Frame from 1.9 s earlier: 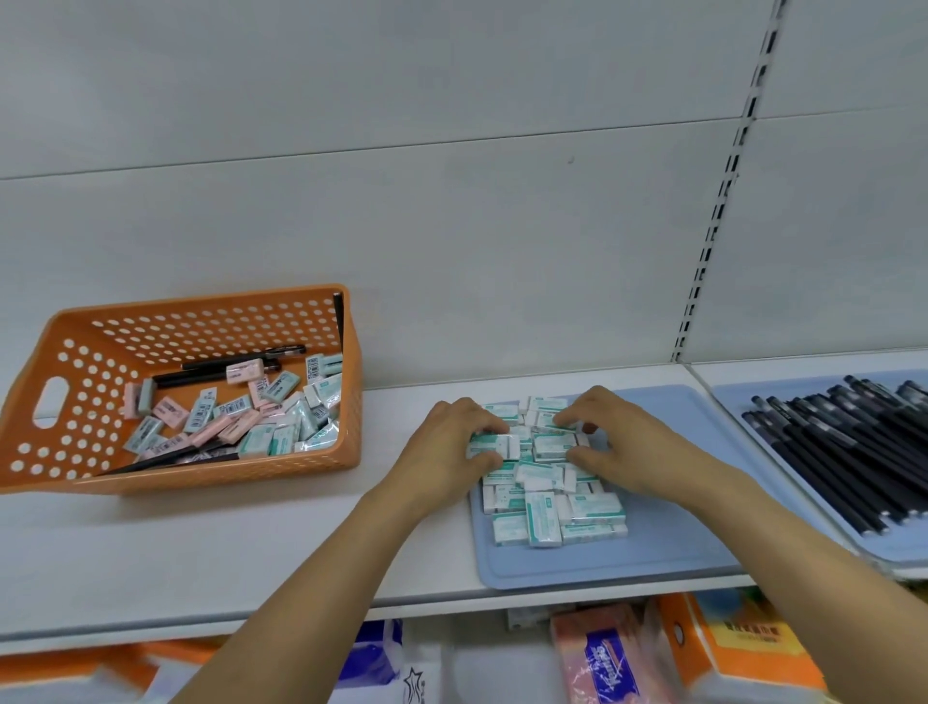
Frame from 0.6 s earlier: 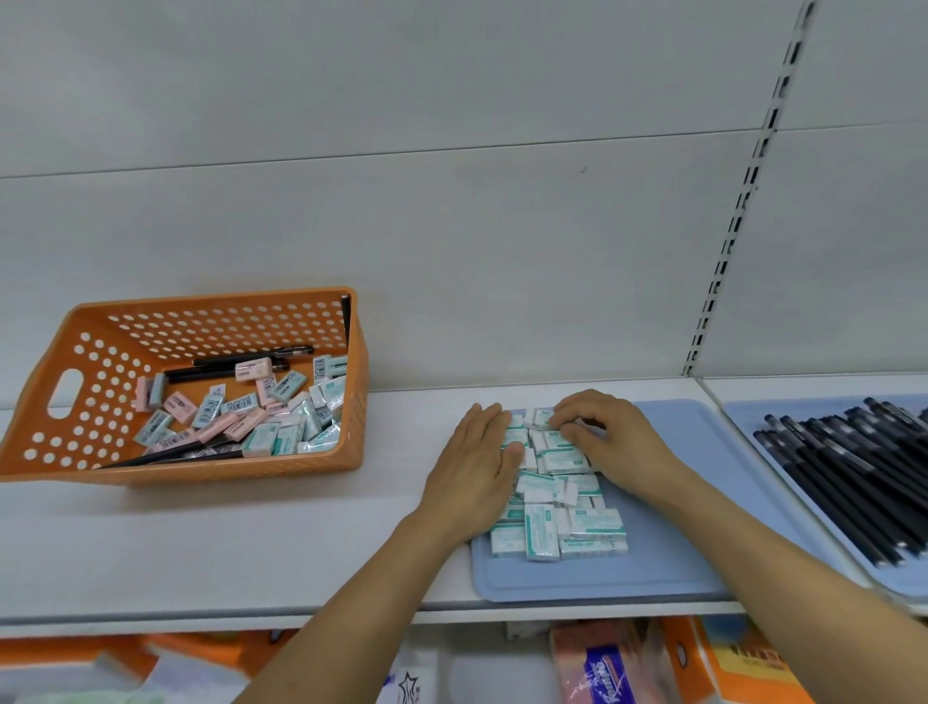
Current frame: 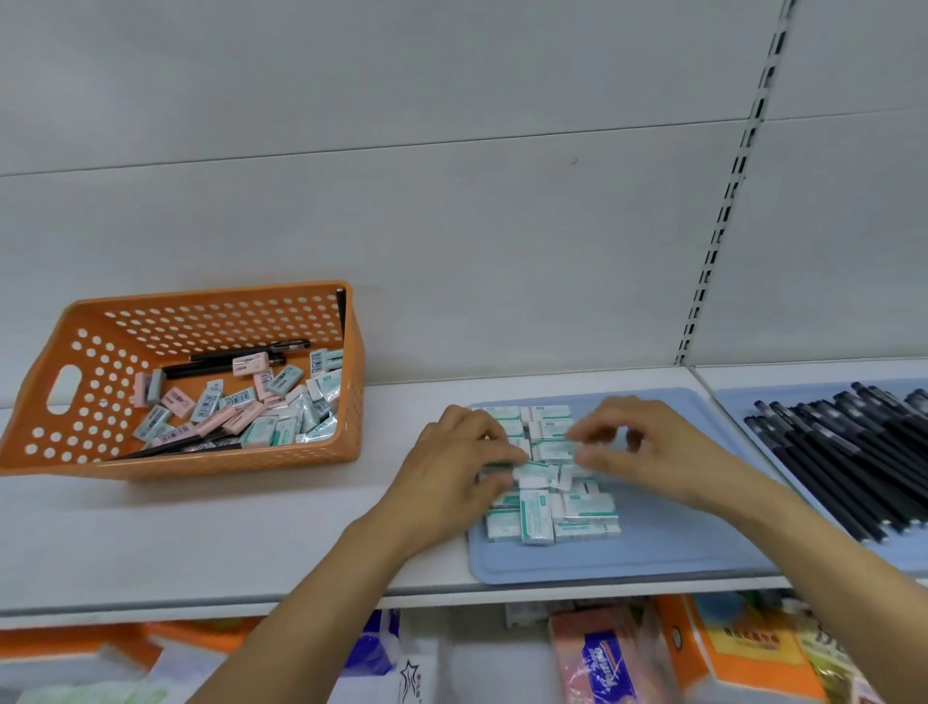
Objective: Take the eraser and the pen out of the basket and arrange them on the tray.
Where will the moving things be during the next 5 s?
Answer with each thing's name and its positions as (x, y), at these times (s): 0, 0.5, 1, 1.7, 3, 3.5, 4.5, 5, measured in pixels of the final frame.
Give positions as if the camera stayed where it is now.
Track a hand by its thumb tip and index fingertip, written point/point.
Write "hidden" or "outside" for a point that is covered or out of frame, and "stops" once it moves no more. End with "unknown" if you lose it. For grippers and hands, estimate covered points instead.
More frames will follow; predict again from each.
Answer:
white and green eraser: (536, 475) (512, 478) (502, 452) hidden hidden hidden (494, 447) hidden
white and green eraser: (589, 505) (592, 476) (563, 449) stops
small pink eraser: hidden hidden hidden hidden (199, 364) (610, 420) (637, 448) (637, 448)
small pink eraser: hidden hidden hidden hidden (237, 342) (661, 443) (676, 454) (676, 454)
white and green eraser: hidden hidden hidden hidden (282, 380) (676, 475) (501, 541) hidden
left hand: (514, 466)/(531, 443) (509, 488)/(506, 460) (504, 472)/(505, 424) (239, 379)/(250, 360) (224, 363)/(244, 329) (611, 445)/(626, 408) (482, 513)/(496, 491) (255, 406)/(243, 414)
right hand: (572, 453)/(563, 435) (589, 487)/(581, 462) (518, 541)/(529, 503) (327, 409)/(319, 403) (272, 356)/(261, 354) (657, 449)/(647, 449) (503, 536)/(504, 549) (262, 386)/(278, 398)

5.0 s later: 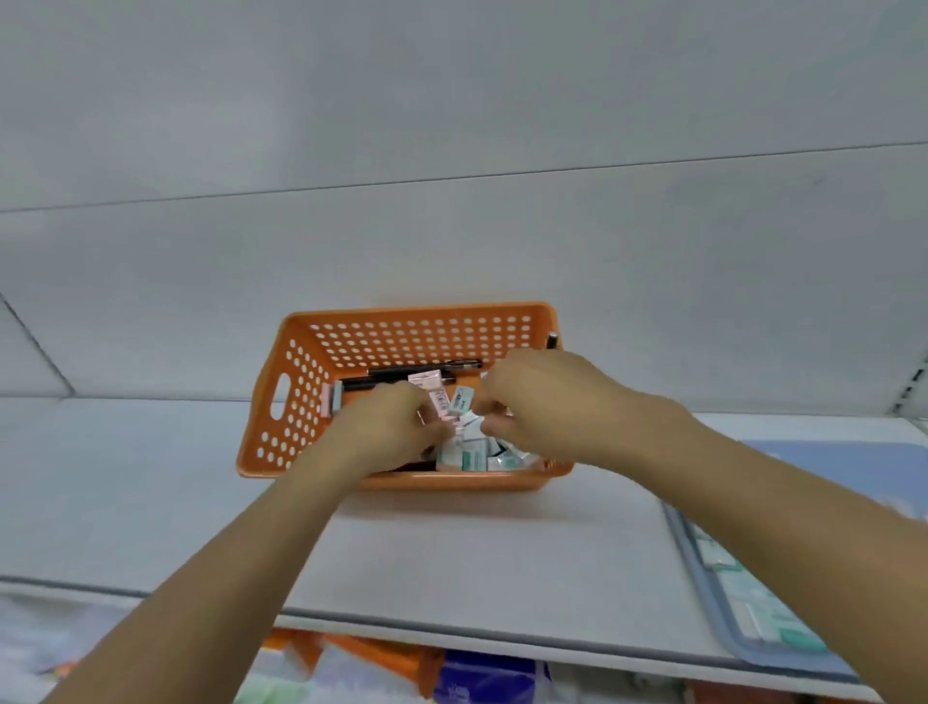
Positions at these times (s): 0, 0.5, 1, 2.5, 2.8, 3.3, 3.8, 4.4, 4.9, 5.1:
white and green wrapped erasers: hidden hidden hidden (756, 552) (746, 541) (746, 519) (725, 499) (735, 574) (741, 554) (759, 578)
white and green eraser: hidden hidden hidden outside outside outside (926, 532) (908, 648) (895, 597) (883, 618)
left hand: (452, 426)/(435, 433) (489, 448)/(466, 428) (462, 451)/(462, 424) (773, 567)/(770, 517) (748, 553)/(741, 505) (758, 519)/(734, 489) (706, 489)/(732, 500) (795, 595)/(755, 558) (748, 562)/(745, 546) (779, 592)/(784, 555)
right hand: (485, 410)/(504, 424) (512, 464)/(503, 436) (522, 469)/(493, 429) (906, 623)/outside outside (793, 575)/(771, 515) (886, 537)/(923, 552) (894, 622)/(828, 581) (853, 610)/(852, 563) (855, 644)/(832, 573)

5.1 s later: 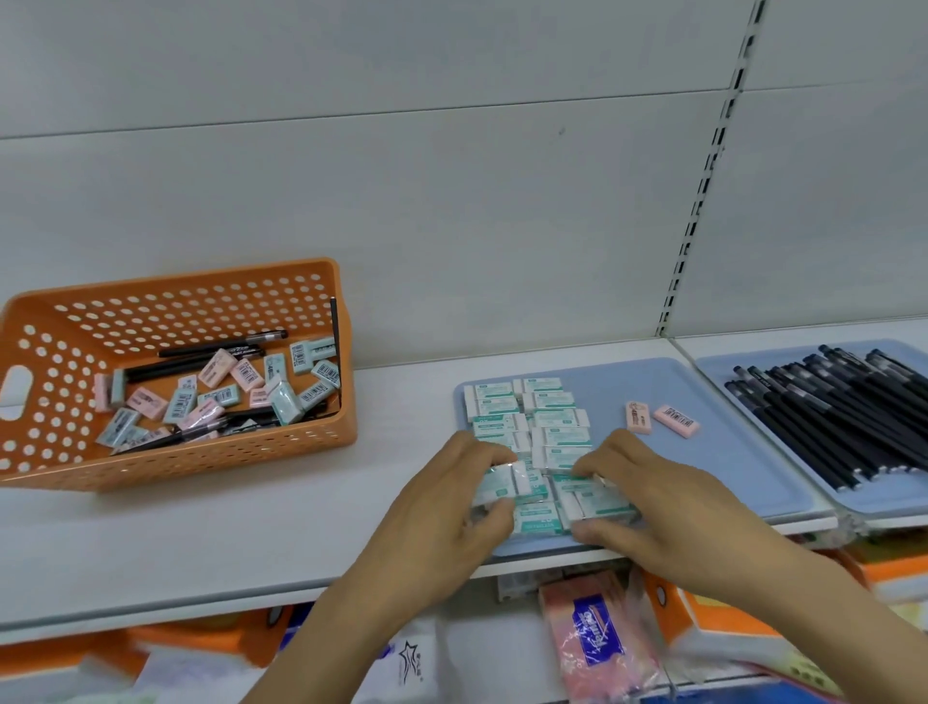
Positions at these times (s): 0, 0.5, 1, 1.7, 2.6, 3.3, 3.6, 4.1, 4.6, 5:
white and green wrapped erasers: (502, 483) (493, 474) (490, 472) (519, 495) hidden hidden hidden hidden hidden hidden
white and green eraser: (592, 495) (570, 462) (573, 462) (576, 458) (576, 458) hidden hidden hidden hidden hidden
left hand: (517, 492)/(524, 461) (509, 479)/(507, 433) (514, 474)/(500, 446) (564, 507)/(512, 393) (569, 463)/(491, 385) (154, 382)/(170, 358) (225, 388)/(227, 347) (231, 394)/(242, 356) (212, 397)/(226, 365) (235, 397)/(250, 362)
right hand: (567, 520)/(566, 468) (574, 499)/(558, 446) (569, 491)/(574, 447) (582, 464)/(566, 414) (555, 380)/(542, 351) (251, 360)/(233, 340) (273, 397)/(285, 364) (271, 415)/(295, 340) (270, 409)/(268, 348) (261, 411)/(250, 349)

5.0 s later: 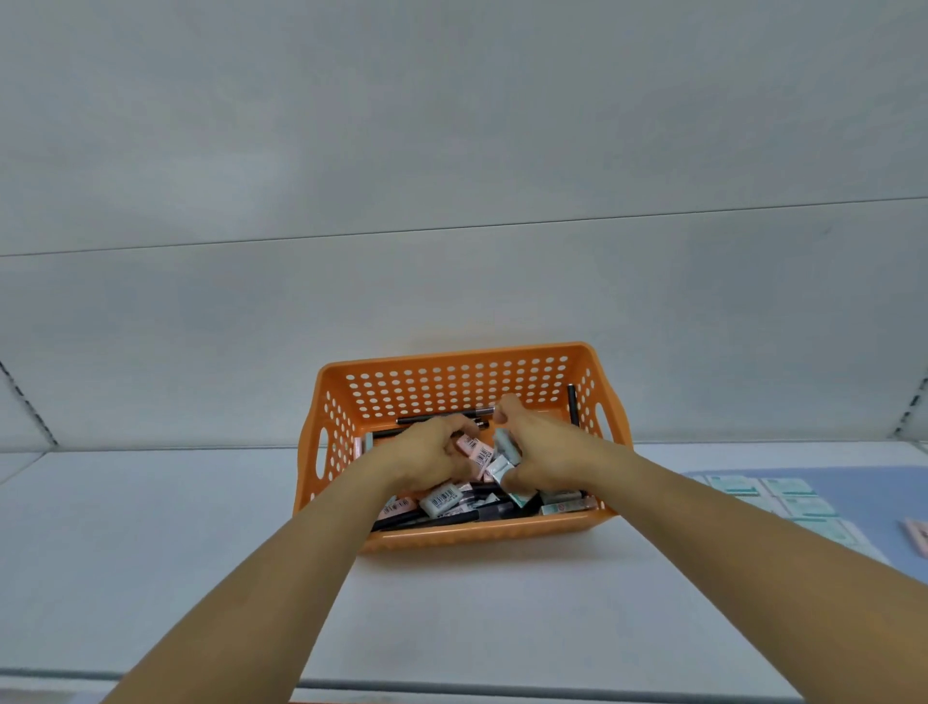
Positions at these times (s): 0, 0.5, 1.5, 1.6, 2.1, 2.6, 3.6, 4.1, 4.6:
bunch of pink erasers: (474, 450) (476, 458) (466, 422) (519, 417) outside outside outside outside hidden
bunch of small green erasers: (506, 444) (501, 443) (569, 410) (636, 400) outside outside outside outside hidden
white and green eraser: (509, 479) (501, 466) (552, 459) (608, 454) outside outside (857, 586) hidden hidden
left hand: (477, 468)/(481, 433) (479, 485)/(472, 449) (487, 412)/(483, 388) (541, 412)/(542, 388) outside outside (868, 580)/(837, 542) (809, 541)/(806, 515) (441, 505)/(447, 496)
right hand: (505, 485)/(492, 422) (501, 490)/(497, 422) (539, 421)/(553, 407) (596, 415)/(616, 399) outside outside (893, 601)/(849, 546) (781, 518)/(751, 486) (539, 462)/(535, 471)

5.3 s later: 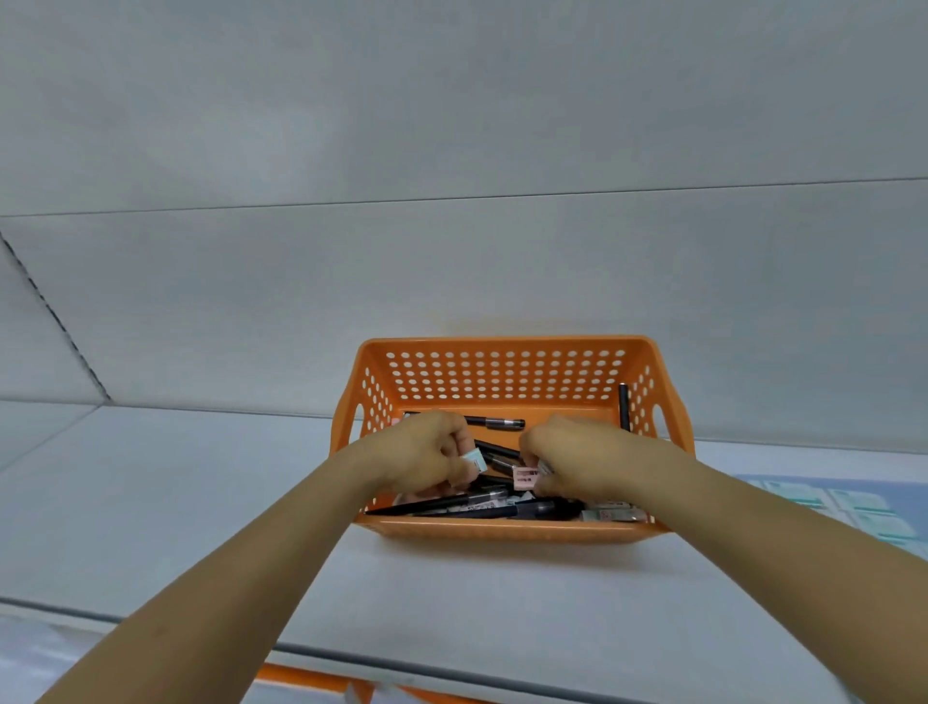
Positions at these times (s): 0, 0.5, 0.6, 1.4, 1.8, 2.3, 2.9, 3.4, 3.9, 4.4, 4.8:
small pink and green erasers: (473, 460) (531, 436) (543, 431) (514, 415) (474, 418) (443, 424) (450, 427) (595, 424) outside outside outside
bunch of small green erasers: hidden hidden hidden hidden hidden (570, 462) (593, 480) (777, 462) outside outside outside
left hand: (478, 468)/(479, 459) (531, 433)/(540, 437) (550, 453)/(550, 446) (517, 401)/(525, 415) (488, 406)/(493, 404) (465, 406)/(472, 391) (473, 407)/(479, 390) (638, 441)/(643, 395) outside outside outside
right hand: (532, 485)/(528, 469) (589, 414)/(587, 424) (601, 437)/(589, 443) (607, 482)/(591, 470) (571, 508)/(568, 478) (577, 473)/(583, 468) (585, 499)/(599, 493) (750, 455)/(785, 476) outside outside outside

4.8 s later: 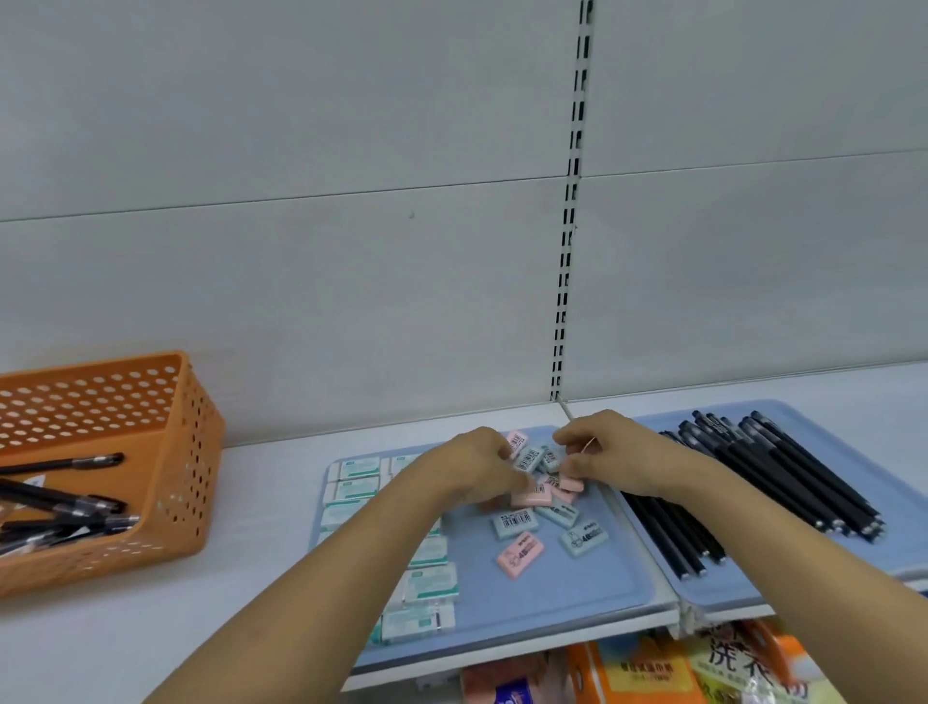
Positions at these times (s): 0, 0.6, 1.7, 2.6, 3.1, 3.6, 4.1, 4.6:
bunch of black pens: hidden hidden (47, 499) outside outside outside outside outside
black pen: hidden hidden hidden (55, 520) outside hidden hidden hidden
left hand: (533, 484)/(514, 464) (530, 524)/(513, 477) (48, 507)/(83, 459) outside outside outside outside outside
right hand: (559, 463)/(555, 433) (576, 506)/(554, 490) (46, 495)/(82, 494) (115, 516)/(112, 504) outside outside outside outside

